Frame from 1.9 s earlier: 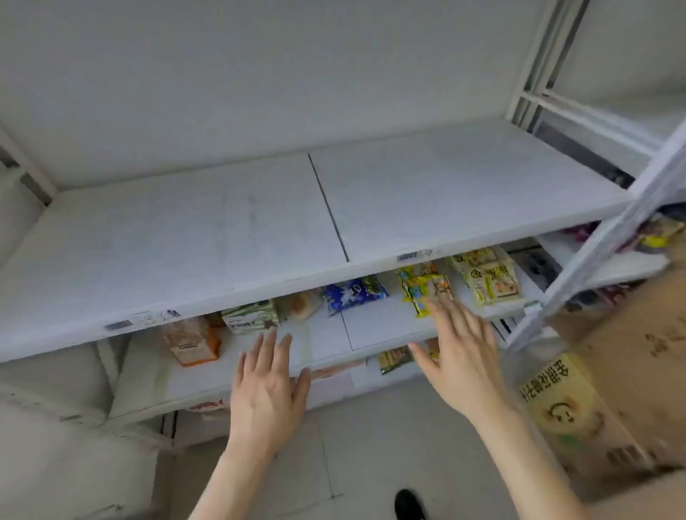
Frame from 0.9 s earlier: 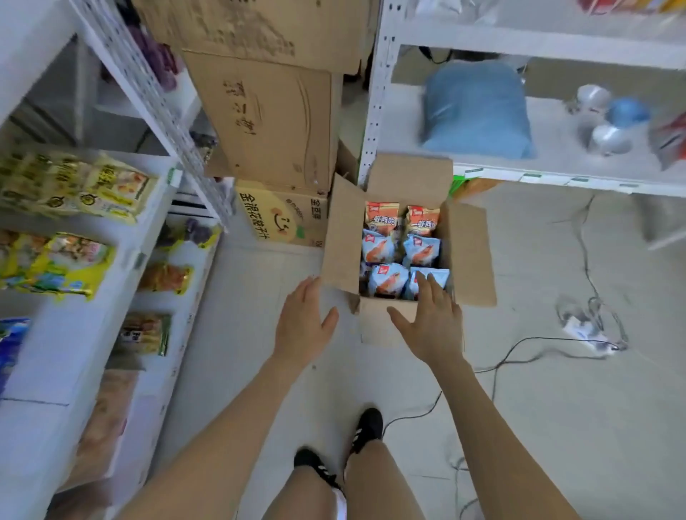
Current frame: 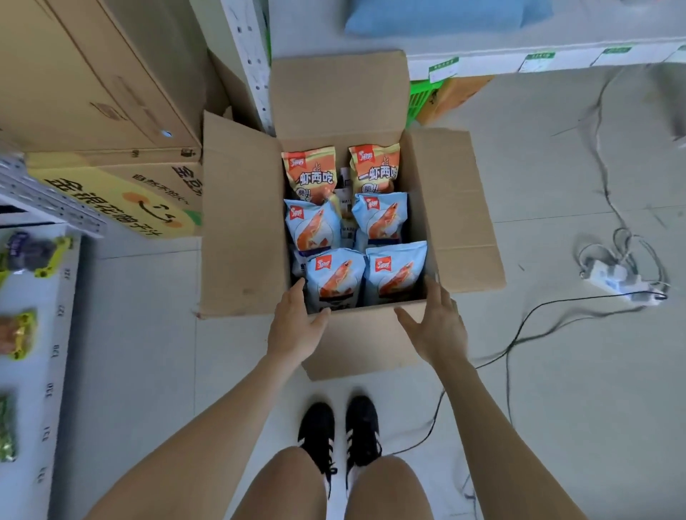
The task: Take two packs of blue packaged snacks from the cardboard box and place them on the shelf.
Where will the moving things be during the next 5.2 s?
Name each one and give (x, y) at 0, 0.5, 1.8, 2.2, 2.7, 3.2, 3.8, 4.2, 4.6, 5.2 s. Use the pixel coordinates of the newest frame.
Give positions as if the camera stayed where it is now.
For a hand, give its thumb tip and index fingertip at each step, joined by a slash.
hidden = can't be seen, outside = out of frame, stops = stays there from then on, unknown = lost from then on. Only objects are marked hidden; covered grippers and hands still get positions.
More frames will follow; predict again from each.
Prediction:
blue shrimp chips bag: (334, 279) (337, 278) (330, 254) (320, 230) (251, 194) (87, 306) hidden hidden hidden hidden
blue shrimp chips bag: (393, 272) (395, 272) (390, 243) (402, 219) (372, 172) (321, 212) hidden hidden hidden hidden
left hand: (327, 304)/(300, 275) (340, 289)/(311, 265) (328, 259)/(314, 247) (316, 232)/(304, 221) (269, 238)/(242, 195) (160, 362)/(96, 300) unknown
right hand: (397, 308)/(430, 279) (385, 281)/(426, 261) (387, 245)/(399, 240) (401, 220)/(415, 212) (374, 196)/(392, 157) (340, 250)/(356, 180) unknown

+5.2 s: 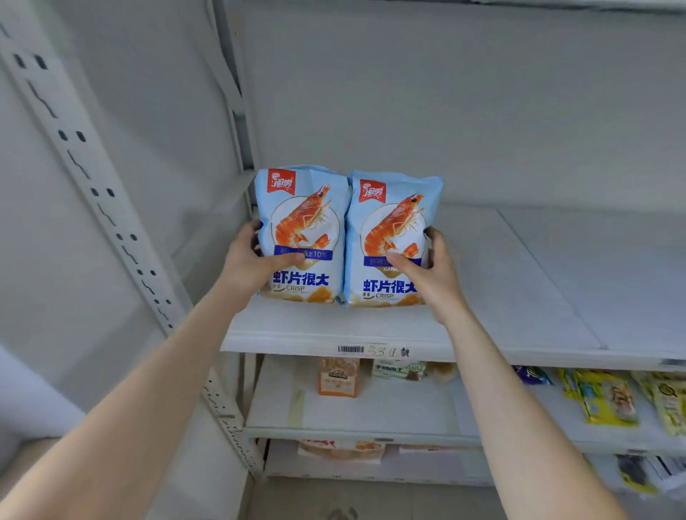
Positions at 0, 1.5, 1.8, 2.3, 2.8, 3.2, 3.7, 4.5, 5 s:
blue shrimp chips bag: (301, 234) (290, 171) (289, 170) (289, 169) (289, 169) (289, 169) (289, 169) hidden hidden
blue shrimp chips bag: (389, 238) (338, 172) (338, 170) (335, 169) (337, 168) (337, 168) (337, 168) hidden hidden
left hand: (303, 256)/(274, 226) (291, 180)/(279, 170) (292, 177)/(273, 164) (305, 194)/(273, 167) (299, 212)/(268, 188) (304, 238)/(284, 218) (350, 300)/(330, 276) outside outside
right hand: (388, 254)/(413, 229) (337, 176)/(355, 164) (332, 174)/(363, 162) (324, 196)/(355, 166) (336, 210)/(360, 179) (343, 242)/(363, 209) (389, 306)/(416, 272) outside unknown

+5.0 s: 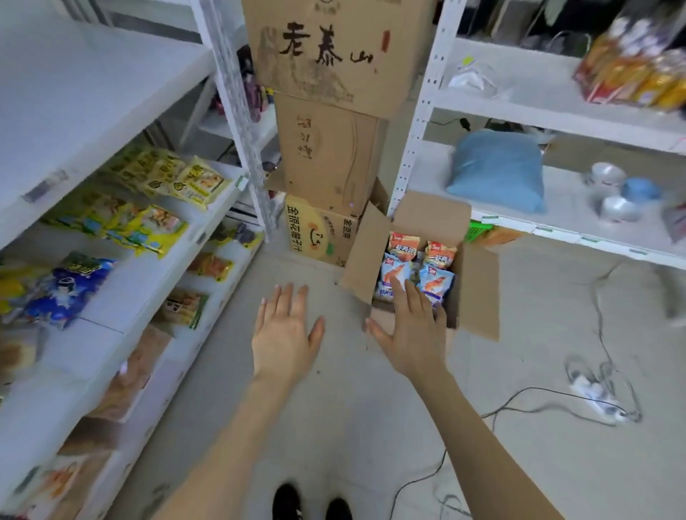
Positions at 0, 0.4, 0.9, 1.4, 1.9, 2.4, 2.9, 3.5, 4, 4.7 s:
blue shrimp chips bag: (393, 276) (393, 276) (393, 276) (393, 276) (393, 279) (394, 278) (403, 260) (415, 243) (380, 241) (218, 325)
blue shrimp chips bag: (434, 283) (434, 283) (434, 283) (434, 283) (431, 290) (426, 287) (439, 270) (459, 251) (436, 249) (297, 273)
left hand: (319, 314)/(299, 294) (387, 289)/(379, 267) (412, 292)/(400, 271) (405, 292)/(392, 275) (394, 290)/(379, 276) (396, 290)/(384, 282) (405, 272)/(394, 264) (417, 257)/(403, 249) (383, 260)/(365, 248) (241, 345)/(203, 356)
right hand: (370, 313)/(396, 279) (429, 298)/(456, 277) (440, 298)/(459, 286) (430, 297)/(447, 292) (425, 298)/(443, 296) (424, 294)/(435, 292) (437, 279)/(448, 278) (458, 261)/(471, 257) (436, 263)/(449, 253) (312, 299)/(319, 276)

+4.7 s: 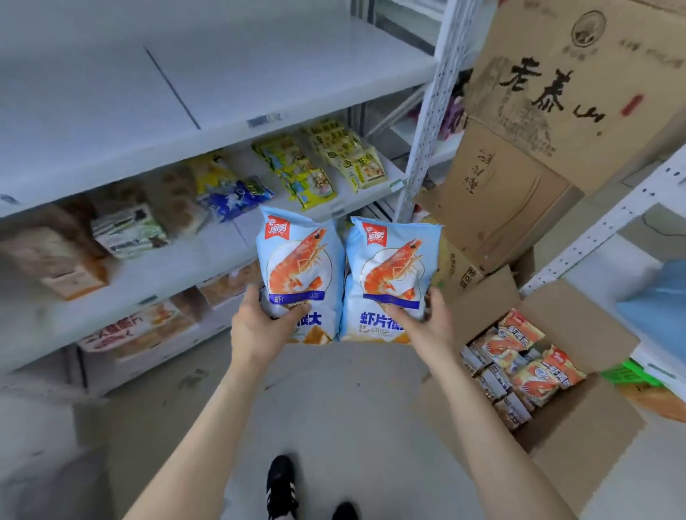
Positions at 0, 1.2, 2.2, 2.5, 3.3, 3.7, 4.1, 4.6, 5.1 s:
blue shrimp chips bag: (301, 277) outside outside outside outside outside outside stops
blue shrimp chips bag: (389, 279) outside outside outside outside outside outside stops
left hand: (307, 304)/(277, 292) outside outside outside outside outside outside outside outside
right hand: (387, 308)/(406, 293) outside/(18, 152) outside outside outside outside outside outside outside/(42, 134)

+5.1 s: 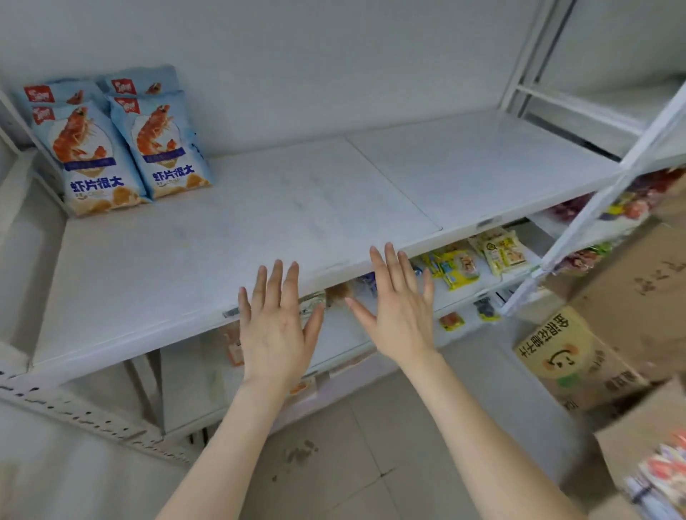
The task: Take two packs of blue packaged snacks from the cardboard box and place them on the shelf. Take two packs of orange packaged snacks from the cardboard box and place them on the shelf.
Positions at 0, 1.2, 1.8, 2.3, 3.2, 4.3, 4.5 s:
orange shrimp snack bag: hidden (682, 462) (682, 462) (682, 462) (671, 459) outside outside
left hand: (319, 301)/(290, 269) outside outside outside (671, 474)/(651, 453) outside outside
right hand: (350, 293)/(377, 250) outside outside outside outside outside outside

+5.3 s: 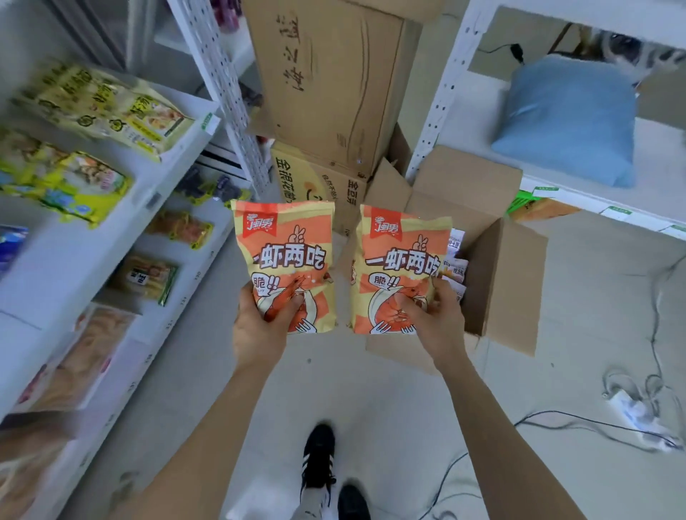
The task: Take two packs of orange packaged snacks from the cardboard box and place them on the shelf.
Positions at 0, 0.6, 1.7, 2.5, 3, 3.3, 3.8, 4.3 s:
orange shrimp snack bag: (286, 266) outside hidden hidden hidden hidden hidden hidden
orange shrimp snack bag: (399, 269) (3, 352) hidden hidden outside hidden hidden hidden
left hand: (294, 294)/(266, 284) outside unknown
right hand: (397, 294)/(414, 284) (72, 370)/(104, 329) unknown

